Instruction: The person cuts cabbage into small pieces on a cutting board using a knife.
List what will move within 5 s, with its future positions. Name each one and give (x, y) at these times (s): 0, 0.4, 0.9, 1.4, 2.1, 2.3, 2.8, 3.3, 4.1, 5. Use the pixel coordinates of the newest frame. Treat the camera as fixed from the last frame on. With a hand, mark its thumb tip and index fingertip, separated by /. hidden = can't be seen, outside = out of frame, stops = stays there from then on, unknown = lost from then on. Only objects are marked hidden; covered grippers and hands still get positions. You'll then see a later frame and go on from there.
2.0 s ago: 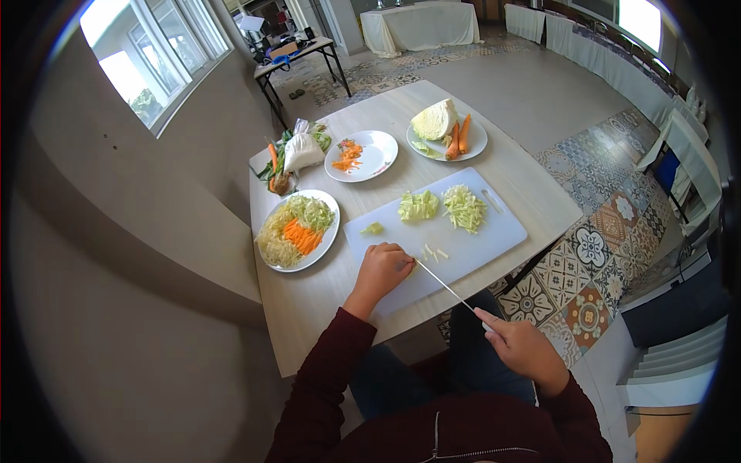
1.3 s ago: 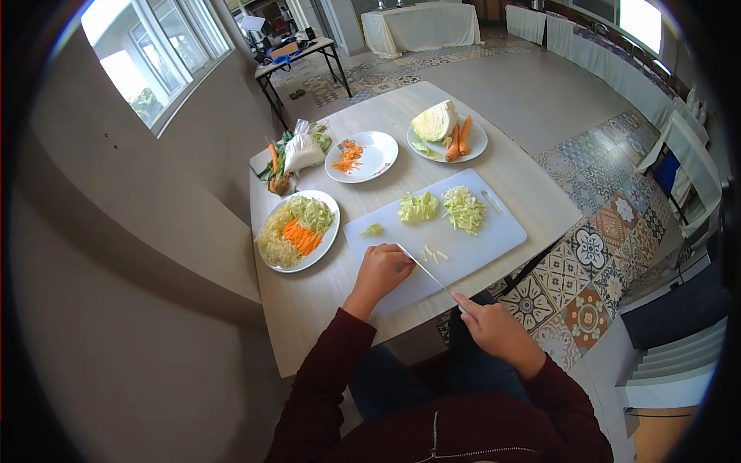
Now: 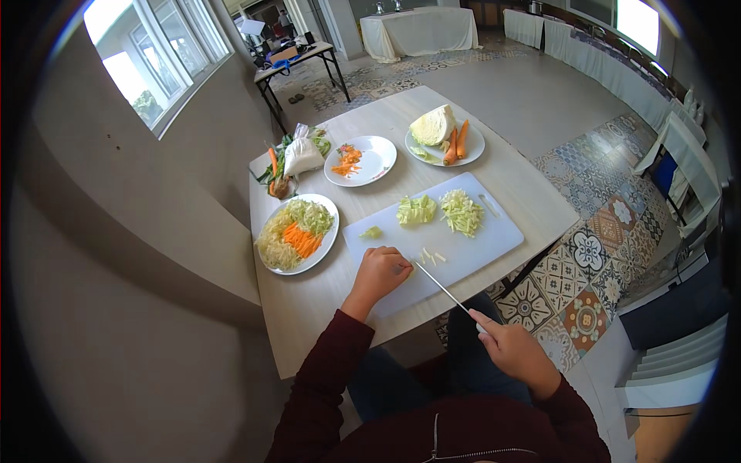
white-handled kitchen knife: (453, 299) (439, 285) (452, 294) (449, 294) (453, 298) (453, 299) (442, 291) (447, 298) (454, 298) (453, 300)
right hand: (482, 336)/(475, 310) (465, 325)/(457, 300) (478, 330)/(469, 304) (475, 330)/(467, 305) (480, 332)/(471, 309) (479, 333)/(471, 310) (467, 324)/(458, 302) (475, 334)/(467, 310) (483, 336)/(476, 313) (483, 336)/(475, 313)

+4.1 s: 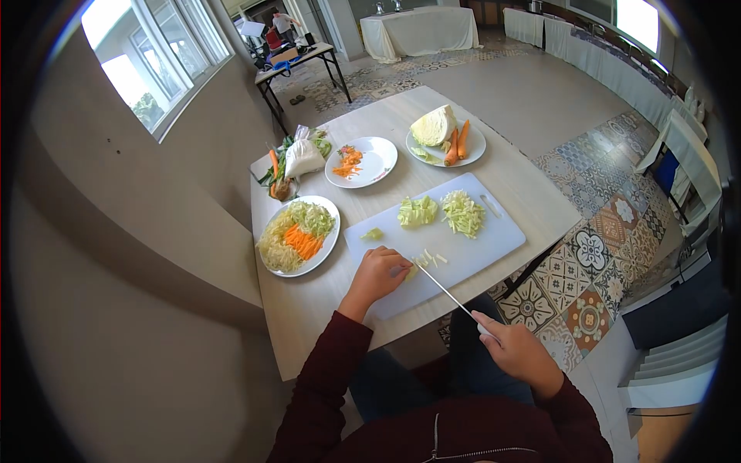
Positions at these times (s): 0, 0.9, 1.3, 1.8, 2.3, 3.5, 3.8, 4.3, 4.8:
white-handled kitchen knife: (455, 300) (454, 302) (455, 300) (437, 287) (448, 294) (446, 295) (452, 301) (436, 288) (445, 297)
right hand: (484, 338)/(477, 314) (484, 338)/(476, 315) (486, 334)/(476, 309) (467, 323)/(458, 300) (479, 331)/(471, 307) (475, 332)/(468, 308) (484, 339)/(477, 314) (466, 329)/(460, 304) (474, 338)/(466, 311)

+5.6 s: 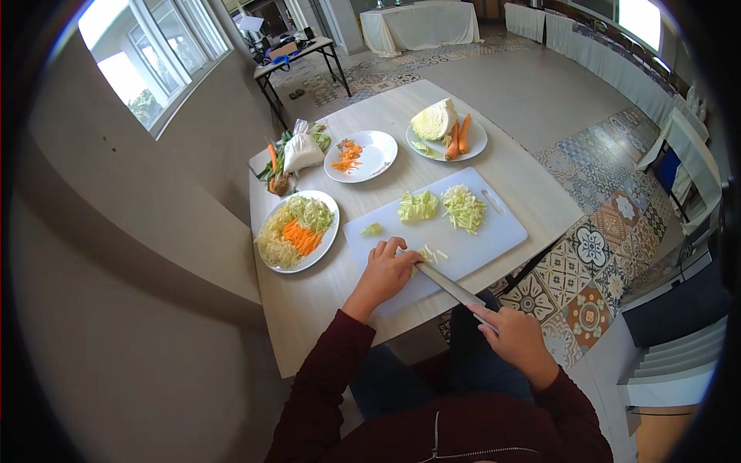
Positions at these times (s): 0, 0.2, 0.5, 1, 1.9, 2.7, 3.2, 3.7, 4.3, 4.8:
white-handled kitchen knife: (459, 294) (458, 294) (457, 289) (475, 283) (449, 288) (446, 290) (446, 290) (444, 288) (451, 282) (444, 289)
small bunch of thin cabbage strips: (431, 253) (431, 253) (431, 254) (444, 245) stops
left hand: (405, 267)/(419, 260) (408, 268)/(417, 253) (406, 265)/(406, 252) (400, 267)/(407, 260) (405, 270)/(413, 266) stops
right hand: (482, 329)/(472, 305) (485, 327)/(476, 303) (488, 327)/(481, 303) (500, 322)/(495, 297) (482, 330)/(475, 303) (476, 332)/(468, 305) (475, 331)/(468, 303) (474, 330)/(467, 304) (482, 327)/(476, 298) (475, 331)/(465, 306)

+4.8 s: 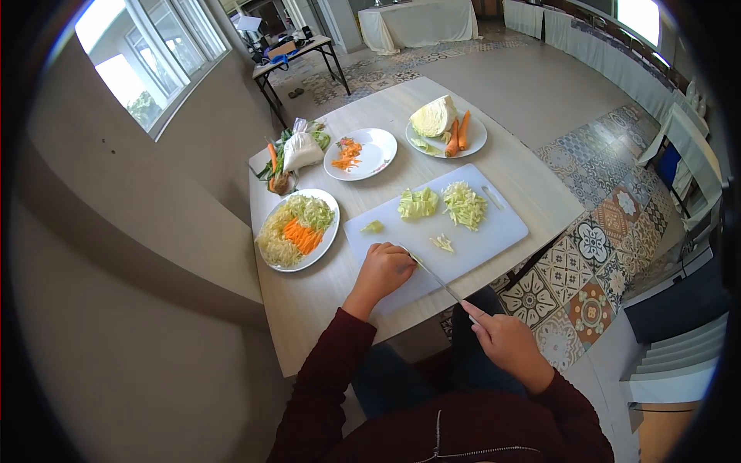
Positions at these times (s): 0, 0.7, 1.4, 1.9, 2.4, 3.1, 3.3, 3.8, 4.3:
white-handled kitchen knife: (445, 286) (448, 287) (439, 284) (452, 292) (469, 284) (494, 251) (498, 252) (500, 261) (501, 263)
small bunch of thin cabbage strips: (442, 243) (442, 243) (442, 243) (442, 243) (442, 243) (458, 229) stops
left hand: (410, 268)/(411, 266) (411, 269)/(413, 267) (418, 270)/(415, 270) (416, 270)/(413, 269) (417, 269)/(414, 269) (422, 261)/(419, 259) (432, 238)/(427, 233) (462, 223)/(453, 218) (435, 222)/(431, 213)
right hand: (477, 328)/(466, 303) (480, 323)/(471, 299) (469, 324)/(460, 299) (481, 331)/(470, 305) (494, 322)/(484, 297) (519, 298)/(516, 271) (521, 298)/(515, 271) (525, 307)/(519, 281) (526, 311)/(522, 285)

